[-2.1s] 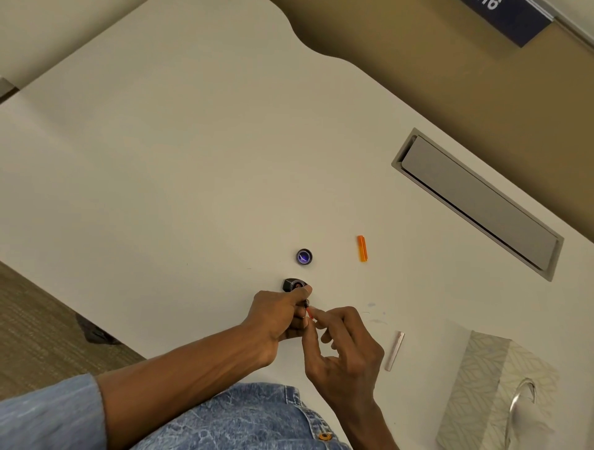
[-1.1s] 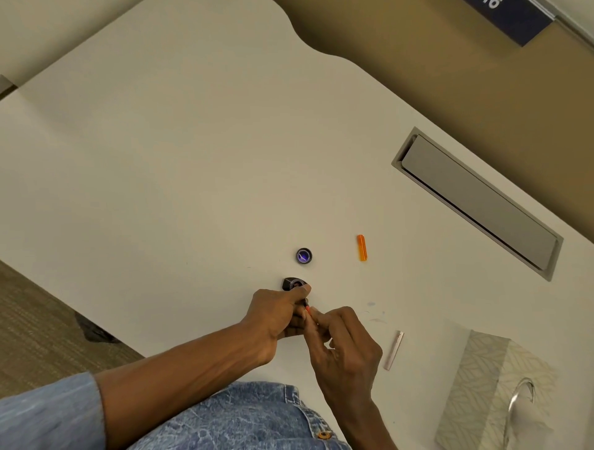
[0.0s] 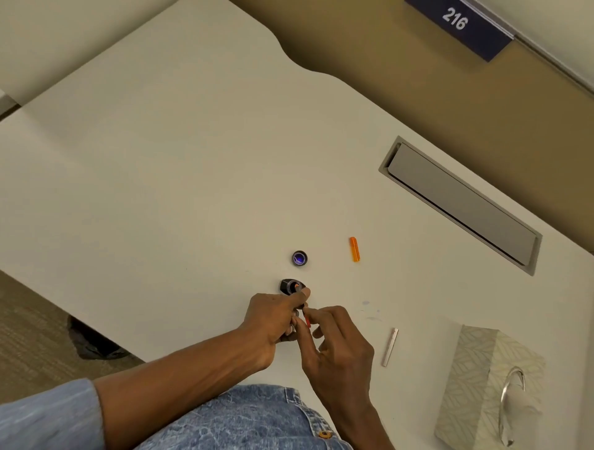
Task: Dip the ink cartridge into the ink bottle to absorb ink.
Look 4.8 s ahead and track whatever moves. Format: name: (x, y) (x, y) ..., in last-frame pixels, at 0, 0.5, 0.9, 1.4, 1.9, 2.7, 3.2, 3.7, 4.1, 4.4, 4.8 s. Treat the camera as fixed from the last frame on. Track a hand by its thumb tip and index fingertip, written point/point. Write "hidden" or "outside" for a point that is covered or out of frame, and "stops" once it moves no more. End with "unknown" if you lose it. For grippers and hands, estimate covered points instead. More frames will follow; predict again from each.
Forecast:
orange-tipped ink cartridge: (303, 306) (303, 309) (305, 313) (306, 312) (307, 308) (308, 309) (310, 310) (308, 315) (314, 317) (326, 328) (367, 360)
left hand: (307, 290)/(306, 307) (307, 293)/(303, 310) (311, 295)/(303, 312) (308, 295)/(300, 317) (269, 337)/(250, 296) (265, 345)/(251, 276) (266, 345)/(251, 276) (265, 346)/(251, 276) (266, 346)/(252, 276) (265, 342)/(253, 275) (327, 374)/(317, 332)
right hand: (297, 322)/(305, 314) (298, 334)/(305, 322) (300, 338)/(306, 322) (306, 335)/(311, 323) (312, 326)/(316, 312) (312, 327)/(317, 318) (315, 330)/(319, 323) (312, 332)/(318, 325) (322, 333)/(322, 328) (328, 349)/(329, 342) (368, 386)/(361, 374)

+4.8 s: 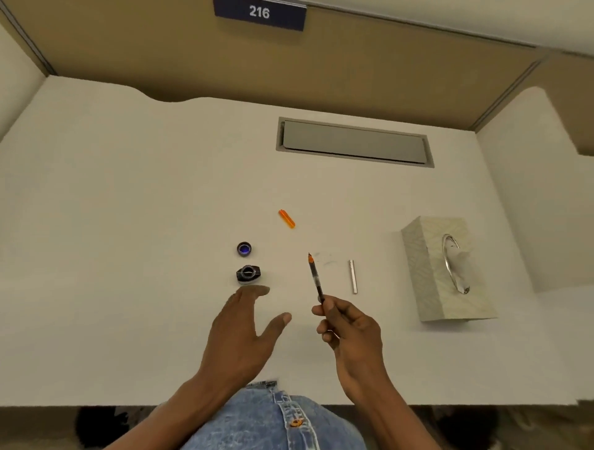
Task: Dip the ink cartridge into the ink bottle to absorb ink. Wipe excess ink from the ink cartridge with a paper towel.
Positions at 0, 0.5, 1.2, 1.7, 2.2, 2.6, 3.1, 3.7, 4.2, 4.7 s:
orange-tipped ink cartridge: (318, 286) (374, 291) (425, 286) (450, 288) (447, 293) (413, 289) (367, 309) (337, 319) (323, 331) (322, 334)
white paper tissue: (459, 265) (459, 265) (459, 265) (459, 265) (472, 272) (450, 278) (386, 285) (348, 286) (333, 296) (329, 301)
left hand: (288, 311)/(270, 288) (372, 291)/(373, 297) (430, 284)/(433, 290) (463, 285)/(448, 294) (455, 293)/(448, 301) (414, 286)/(419, 297) (367, 306)/(374, 318) (337, 316)/(343, 329) (322, 321)/(328, 337) (322, 324)/(327, 340)
right hand: (327, 303)/(320, 299) (384, 306)/(371, 302) (447, 303)/(441, 303) (454, 269)/(472, 256) (475, 266)/(475, 262) (476, 282)/(466, 272) (414, 290)/(396, 281) (376, 290)/(365, 281) (333, 302)/(350, 288) (328, 304)/(330, 288)

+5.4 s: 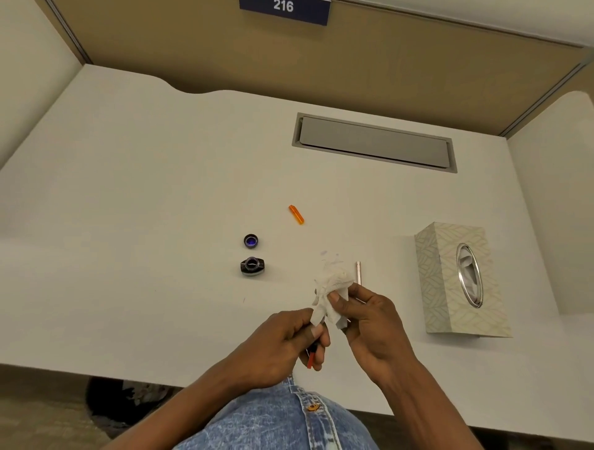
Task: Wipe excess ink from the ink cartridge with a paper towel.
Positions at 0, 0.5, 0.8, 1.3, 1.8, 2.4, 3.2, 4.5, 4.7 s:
orange-tipped ink cartridge: (315, 332) (315, 317) (313, 323) (315, 311) (314, 306) (318, 313) (319, 311) (315, 309) (313, 305)
white paper tissue: (332, 296) (341, 289) (326, 291) (341, 277) (334, 292) (333, 290) (333, 286) (339, 277) (340, 278)
left hand: (318, 322)/(323, 344) (310, 310)/(328, 326) (315, 315)/(330, 337) (310, 311)/(318, 330) (311, 302)/(320, 321) (314, 313)/(321, 330) (315, 307)/(326, 328) (311, 308)/(318, 323) (308, 304)/(317, 322)
right hand: (332, 296)/(325, 282) (344, 295)/(340, 276) (328, 296)/(320, 277) (345, 273)/(334, 258) (333, 288)/(325, 275) (336, 292)/(326, 280) (337, 287)/(326, 273) (342, 278)/(339, 262) (344, 281)/(337, 263)

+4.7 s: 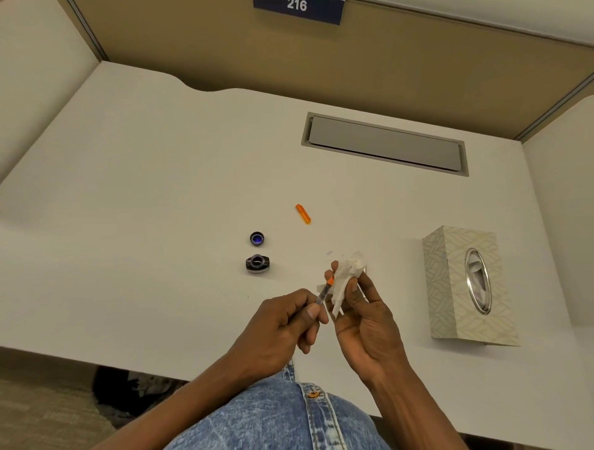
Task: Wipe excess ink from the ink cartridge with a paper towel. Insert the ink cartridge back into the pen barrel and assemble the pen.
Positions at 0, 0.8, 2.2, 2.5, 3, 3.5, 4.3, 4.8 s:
orange-tipped ink cartridge: (316, 304) (309, 294) (319, 314) (320, 311) (328, 316) (318, 302) (318, 304) (313, 298)
white paper tissue: (344, 278) (337, 275) (332, 286) (347, 278) (343, 286) (343, 304) (337, 330) (321, 314)
left hand: (312, 304)/(320, 321) (314, 294)/(315, 302) (318, 313)/(323, 329) (317, 309)/(326, 325) (324, 311)/(337, 330) (316, 298)/(334, 306) (314, 298)/(334, 316) (308, 291)/(328, 305)
right hand: (348, 282)/(342, 263) (344, 277)/(342, 260) (343, 285)/(329, 265) (356, 276)/(343, 256) (352, 285)/(338, 265) (349, 296)/(349, 289) (329, 320)/(342, 321) (371, 289)/(378, 287)

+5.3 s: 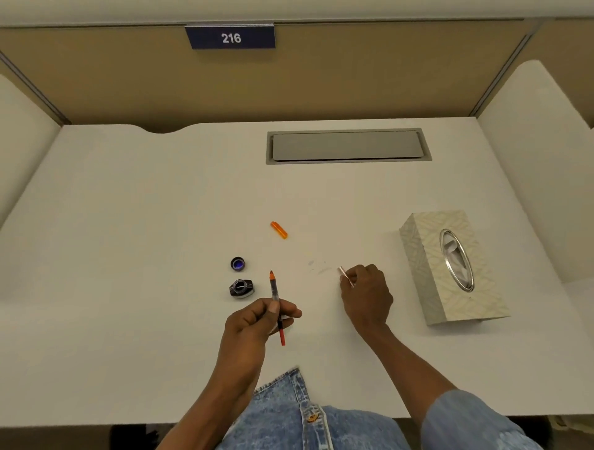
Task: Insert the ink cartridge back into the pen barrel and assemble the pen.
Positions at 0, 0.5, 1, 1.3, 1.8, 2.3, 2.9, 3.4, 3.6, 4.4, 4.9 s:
orange-tipped ink cartridge: (278, 307) (265, 284) (269, 296) (259, 304) (248, 284) (243, 267) (248, 272) (253, 274) (252, 274) stops
white paper tissue: (283, 315) (266, 303) (269, 322) (255, 320) (242, 299) (237, 282) (243, 288) (244, 291) (244, 290) (238, 287) (237, 288)
silver pen barrel: (348, 278) (311, 313) (283, 329) (279, 335) (278, 324) (274, 312) (270, 302) (264, 293) (264, 291) (257, 286) (258, 290)
left hand: (272, 303)/(293, 309) (260, 284)/(280, 281) (263, 298)/(286, 301) (250, 291)/(272, 295) (238, 272)/(255, 276) (229, 256)/(247, 257) (237, 261)/(254, 263) (242, 262)/(259, 265) (240, 262)/(258, 264) stops
right hand: (344, 276)/(350, 279) (310, 304)/(310, 304) (279, 321)/(286, 315) (277, 328)/(284, 317) (282, 315)/(282, 308) (278, 308)/(278, 300) (272, 299)/(278, 291) (265, 300)/(275, 289) (268, 294)/(277, 286) (276, 285)/(267, 289) (277, 288)/(266, 297)

